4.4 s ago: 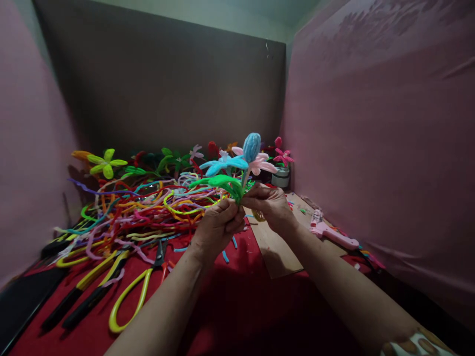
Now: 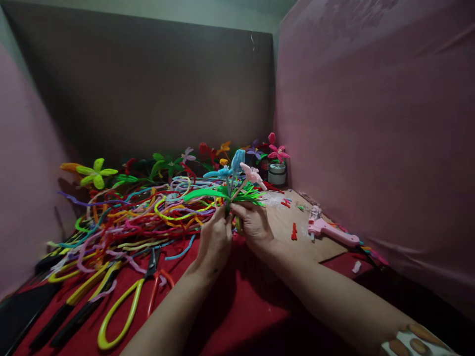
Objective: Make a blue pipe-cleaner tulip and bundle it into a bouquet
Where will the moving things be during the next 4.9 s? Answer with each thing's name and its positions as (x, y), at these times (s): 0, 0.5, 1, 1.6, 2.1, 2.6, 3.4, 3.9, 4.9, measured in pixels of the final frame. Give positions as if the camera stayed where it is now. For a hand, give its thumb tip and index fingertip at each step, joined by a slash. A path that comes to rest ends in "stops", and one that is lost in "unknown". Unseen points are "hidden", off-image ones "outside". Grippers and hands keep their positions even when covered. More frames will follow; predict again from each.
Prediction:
roll of floral tape: (238, 224) hidden hidden (247, 217) (249, 223) (246, 223) hidden hidden hidden
left hand: (233, 214)/(236, 208) (226, 212)/(230, 216) (231, 208)/(227, 215) (235, 208)/(228, 216) (238, 222)/(230, 226) (234, 220)/(234, 223) (230, 209)/(231, 218) (231, 209)/(225, 217) (234, 210)/(235, 225)
right hand: (232, 205)/(230, 208) (228, 204)/(223, 209) (227, 202)/(229, 209) (234, 201)/(240, 202) (235, 208)/(236, 216) (232, 208)/(234, 218) (230, 203)/(238, 211) (232, 206)/(228, 206) (234, 204)/(238, 207)

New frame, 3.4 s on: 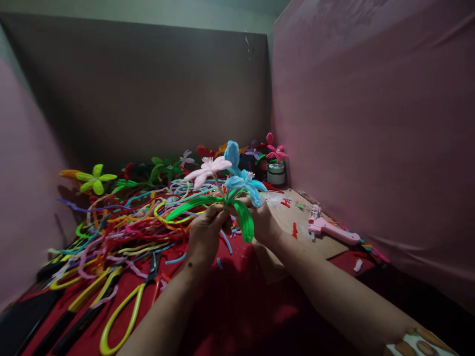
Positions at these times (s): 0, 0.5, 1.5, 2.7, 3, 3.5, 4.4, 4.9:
right hand: (228, 206)/(236, 213) (230, 208)/(227, 208) (232, 207)/(237, 209) (231, 212)/(230, 213) (229, 209)/(231, 216) (228, 206)/(229, 213) (228, 203)/(225, 205) (231, 204)/(226, 210)

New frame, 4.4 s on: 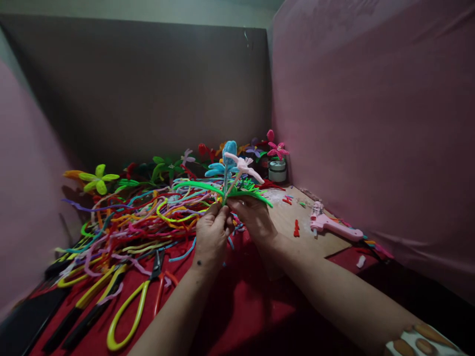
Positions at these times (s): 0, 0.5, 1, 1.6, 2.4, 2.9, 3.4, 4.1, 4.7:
left hand: (232, 205)/(228, 213) (234, 209)/(234, 224) (232, 208)/(232, 224) (232, 208)/(229, 223) (230, 210)/(228, 225) (231, 208)/(229, 216) (235, 209)/(237, 215) stops
right hand: (230, 200)/(226, 203) (233, 202)/(227, 208) (227, 205)/(226, 214) (233, 206)/(231, 207) (228, 208)/(229, 209) (231, 205)/(227, 205) (232, 203)/(230, 213) (228, 208)/(225, 205) (228, 208)/(226, 209)

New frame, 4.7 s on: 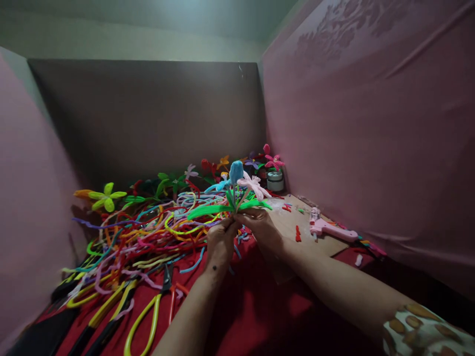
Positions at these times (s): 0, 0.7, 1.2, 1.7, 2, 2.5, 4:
left hand: (241, 221)/(243, 222) (239, 221)/(237, 233) (241, 224)/(241, 232) (239, 219)/(236, 229) (237, 219)/(239, 225) (239, 220)/(241, 233) (236, 220)/(238, 229)

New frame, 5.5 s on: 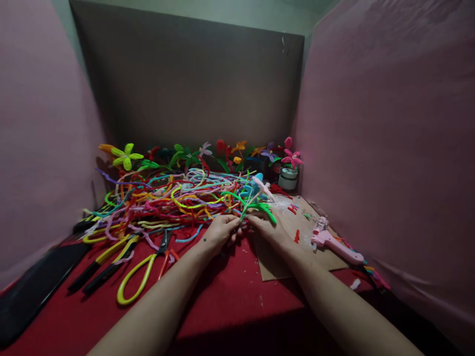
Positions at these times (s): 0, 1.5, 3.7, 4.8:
yellow and red handled scissors: (154, 263) (200, 275) (133, 272) (133, 272)
left hand: (247, 219)/(245, 230) (219, 285)/(210, 299) unknown
right hand: (249, 218)/(246, 222) (253, 220)/(255, 224) (257, 220)/(255, 226) (260, 219)/(251, 220)

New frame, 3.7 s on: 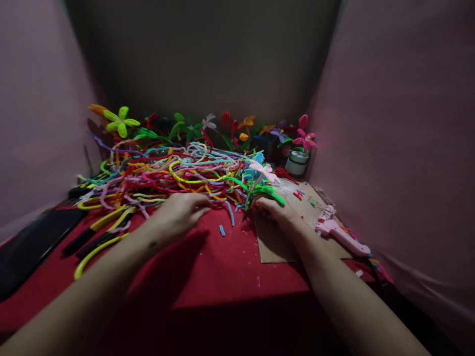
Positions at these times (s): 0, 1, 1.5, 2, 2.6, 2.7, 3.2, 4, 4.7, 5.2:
pipe-cleaner bouquet with blue tulip: (255, 182) (255, 175) (259, 175) (259, 175) (259, 175) (259, 175) (259, 175) (262, 174) (242, 142) (247, 149)
roll of floral tape: hidden (268, 208) (266, 208) (264, 208) (258, 200) (258, 200) (258, 207) (266, 220) (272, 229) (272, 229)

